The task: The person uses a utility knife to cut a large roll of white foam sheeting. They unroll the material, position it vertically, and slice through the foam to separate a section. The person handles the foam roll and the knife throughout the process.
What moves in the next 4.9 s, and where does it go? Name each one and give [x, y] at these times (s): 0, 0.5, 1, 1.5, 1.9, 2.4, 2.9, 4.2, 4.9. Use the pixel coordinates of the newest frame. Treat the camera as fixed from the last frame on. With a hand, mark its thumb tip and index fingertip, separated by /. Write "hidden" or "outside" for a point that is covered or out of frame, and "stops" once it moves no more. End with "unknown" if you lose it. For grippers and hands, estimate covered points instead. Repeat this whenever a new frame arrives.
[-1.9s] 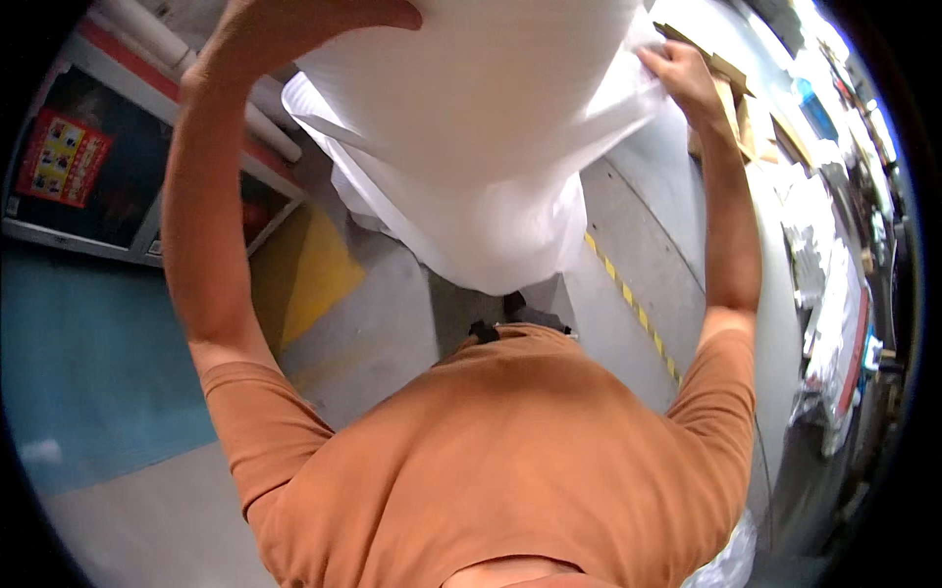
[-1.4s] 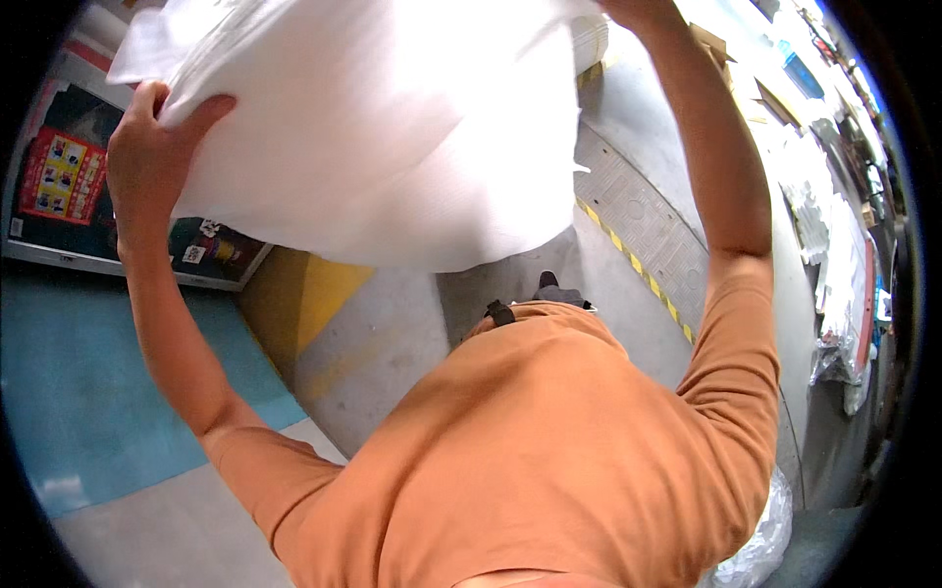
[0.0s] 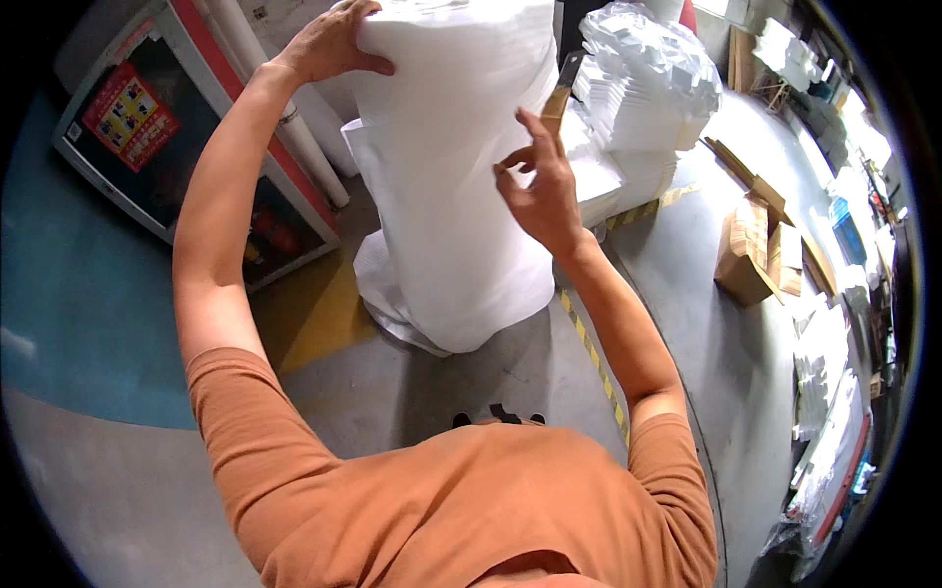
large white foam roll: [459, 176] [478, 217] [488, 238] [444, 231] [495, 232] [491, 178] [563, 248] [474, 262] [515, 274]
utility knife with tan handle: [561, 91] [685, 46] hidden hidden hidden [376, 21] [499, 11] hidden hidden
left hand: [392, 69]/[383, 4] [568, 34]/[511, 9] [373, 211]/[365, 179] [400, 341]/[403, 325] [456, 438]/[433, 435] [490, 454]/[492, 443] [365, 352]/[363, 353] [537, 476]/[531, 468] [524, 377]/[507, 353]
right hand: [502, 169]/[524, 111] [588, 68]/[640, 39] [571, 20]/outside [385, 51]/[429, 30] [455, 17]/[487, 6] [374, 50]/[404, 35] [493, 111]/[521, 77] [395, 28]/[407, 11] [574, 130]/[578, 111]

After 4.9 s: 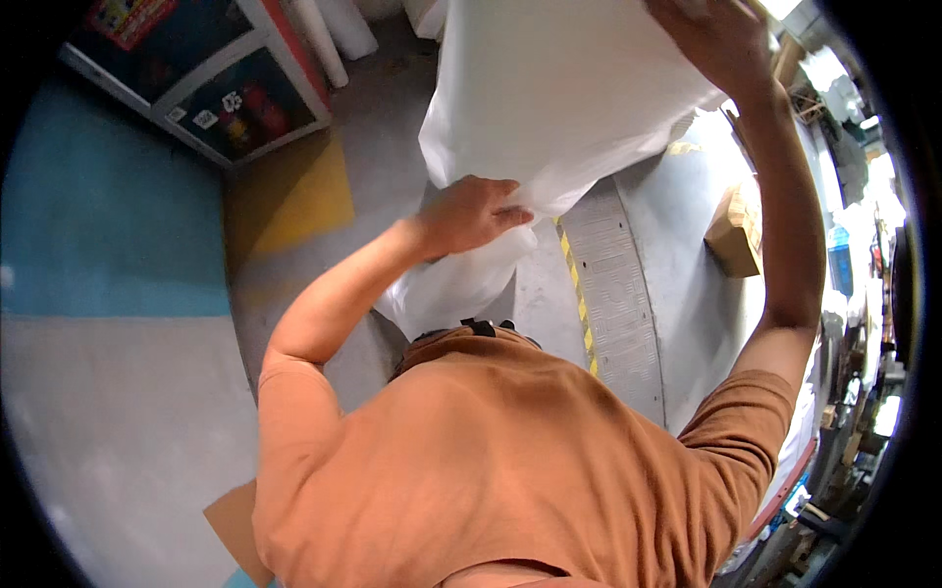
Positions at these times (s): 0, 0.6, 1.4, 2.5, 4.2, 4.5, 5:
large white foam roll: [559, 96] [583, 120] [548, 66] [568, 94] [547, 133] [547, 133] [649, 96]
utility knife with tan handle: hidden hidden outside [742, 53] [644, 183] [668, 186] [698, 145]
white foam sheet section: hidden hidden hidden hidden [599, 232] [612, 257] [645, 232]
left hand: [534, 229]/[517, 205] [435, 319]/[423, 323] outside outside [623, 298]/[609, 287] [592, 147]/[567, 129] [627, 6]/outside
right hand: outside [763, 47]/[751, 11] outside [713, 56]/[700, 70] [653, 201]/[645, 206] [678, 208]/[669, 215] [708, 160]/[698, 167]

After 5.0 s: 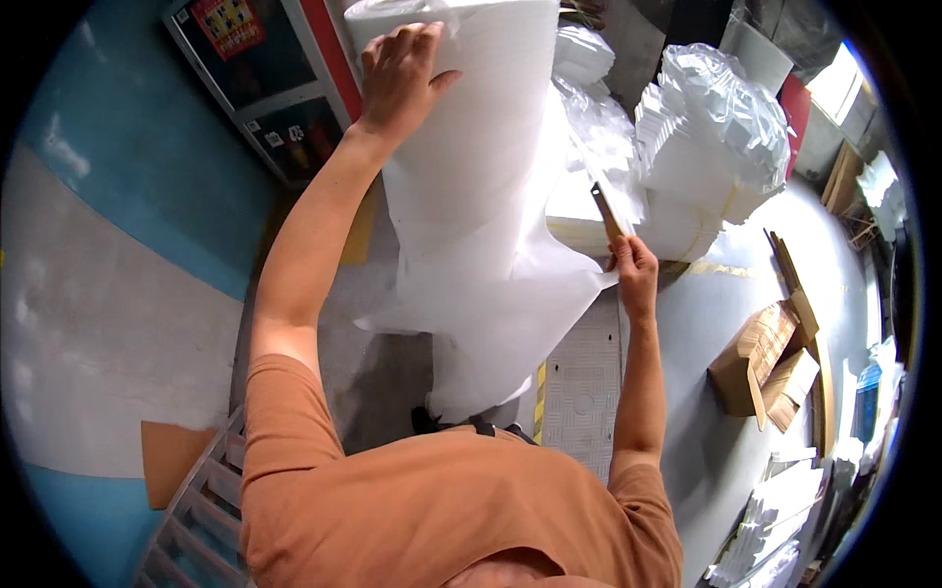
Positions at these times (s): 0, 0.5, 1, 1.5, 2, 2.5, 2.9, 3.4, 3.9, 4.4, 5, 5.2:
large white foam roll: [468, 154] [447, 167] [426, 180] [422, 197] [455, 180] stops
utility knife with tan handle: [608, 219] [626, 207] [483, 48] [471, 60] [468, 108] [489, 209] [473, 156] [486, 179] [492, 267] [472, 329] [522, 243] [484, 204]
white foam sheet section: [523, 309] [533, 293] [475, 318] [465, 326] [463, 329] [473, 336] [475, 332] [421, 177] [372, 172] [373, 193] [374, 187] [370, 183]
left hand: [458, 73]/[446, 28] [449, 59]/[439, 51] [473, 66]/[461, 66] [467, 77]/[446, 82] [449, 86]/[428, 92] [437, 108]/[408, 104] [420, 122]/[411, 112] [390, 161]/[374, 166] [362, 224]/[343, 221] [459, 203]/[449, 172] [469, 214]/[444, 217] [470, 219]/[445, 223]
right hand: [619, 237]/[610, 247] [636, 234]/[637, 230] [489, 101]/[491, 56] [482, 112]/[479, 68] [477, 157]/[474, 115] [497, 241]/[496, 211] [491, 188]/[475, 152] [491, 217]/[494, 182] [499, 294]/[495, 267] [483, 331]/[481, 320] [531, 271]/[532, 251] [496, 240]/[494, 211]

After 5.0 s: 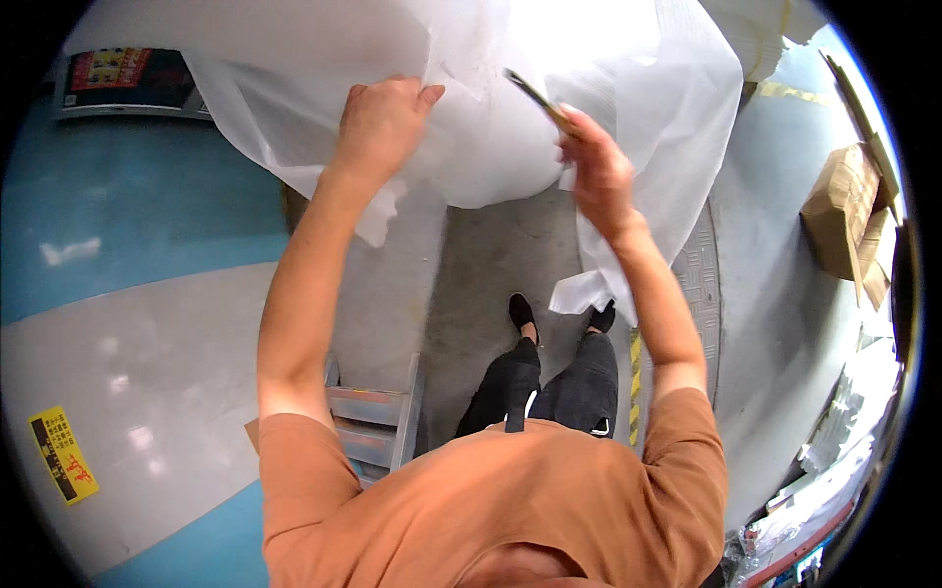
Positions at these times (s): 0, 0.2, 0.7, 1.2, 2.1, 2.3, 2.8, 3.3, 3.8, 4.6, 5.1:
utility knife with tan handle: [545, 103] [460, 66] [477, 95] [505, 121] [510, 147] [522, 160] [532, 193] [535, 196] [536, 204] [541, 209] [544, 213]
white foam sheet section: [287, 125] [277, 125] [282, 156] [313, 162] [360, 205] [383, 180] [391, 239] [384, 283] [376, 288] [377, 267] [387, 227]
left hand: [443, 89]/[411, 107] [447, 95]/[417, 115] [453, 122]/[425, 137] [457, 187]/[433, 198] [495, 178]/[482, 171] [490, 177]/[482, 173] [482, 245]/[472, 245] [465, 274]/[459, 274] [455, 285]/[448, 286] [425, 292]/[420, 284] [486, 219]/[473, 198]
right hand: [573, 139]/[564, 111] [503, 109]/[476, 71] [512, 123]/[495, 95] [533, 148]/[523, 128] [518, 159]/[520, 160] [531, 169]/[532, 171] [541, 202]/[541, 201] [544, 206]/[543, 201] [543, 212]/[541, 210] [549, 213]/[547, 210] [545, 225]/[546, 225]

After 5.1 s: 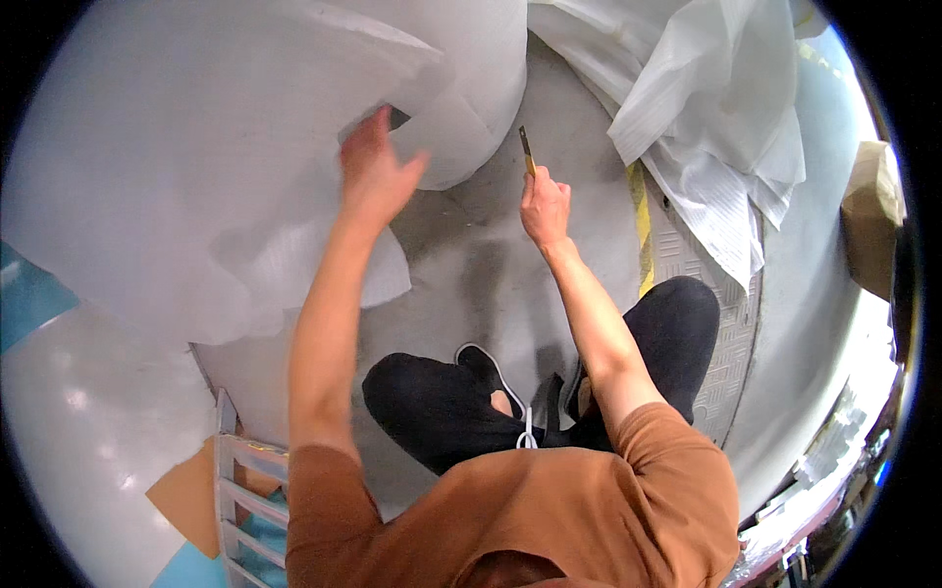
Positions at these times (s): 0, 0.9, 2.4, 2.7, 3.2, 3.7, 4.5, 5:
utility knife with tan handle: [528, 156] [475, 147] hidden hidden hidden hidden hidden hidden
white foam sheet section: [206, 176] [228, 189] outside outside hidden [781, 1] hidden hidden
left hand: [413, 156]/[388, 113] [407, 242]/[377, 204] unknown
right hand: [528, 178]/[530, 180] [491, 170]/[491, 163] unknown

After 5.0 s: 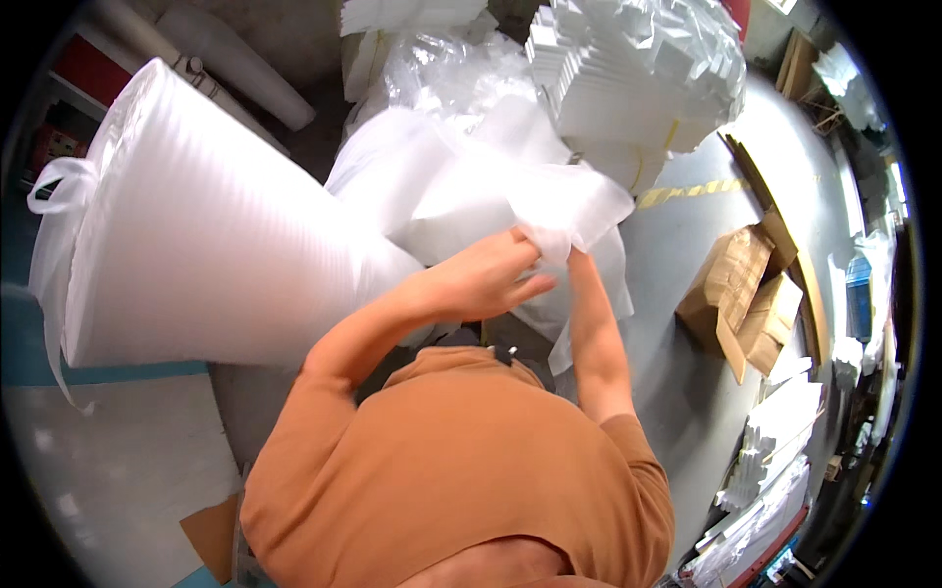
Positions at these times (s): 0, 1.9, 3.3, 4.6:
large white foam roll: [213, 250] hidden [380, 130] [380, 130]
white foam sheet section: [508, 206] [666, 159] [718, 74] [645, 23]
right hand: [552, 192]/[549, 185] [804, 120]/[804, 116] outside [651, 79]/[645, 80]

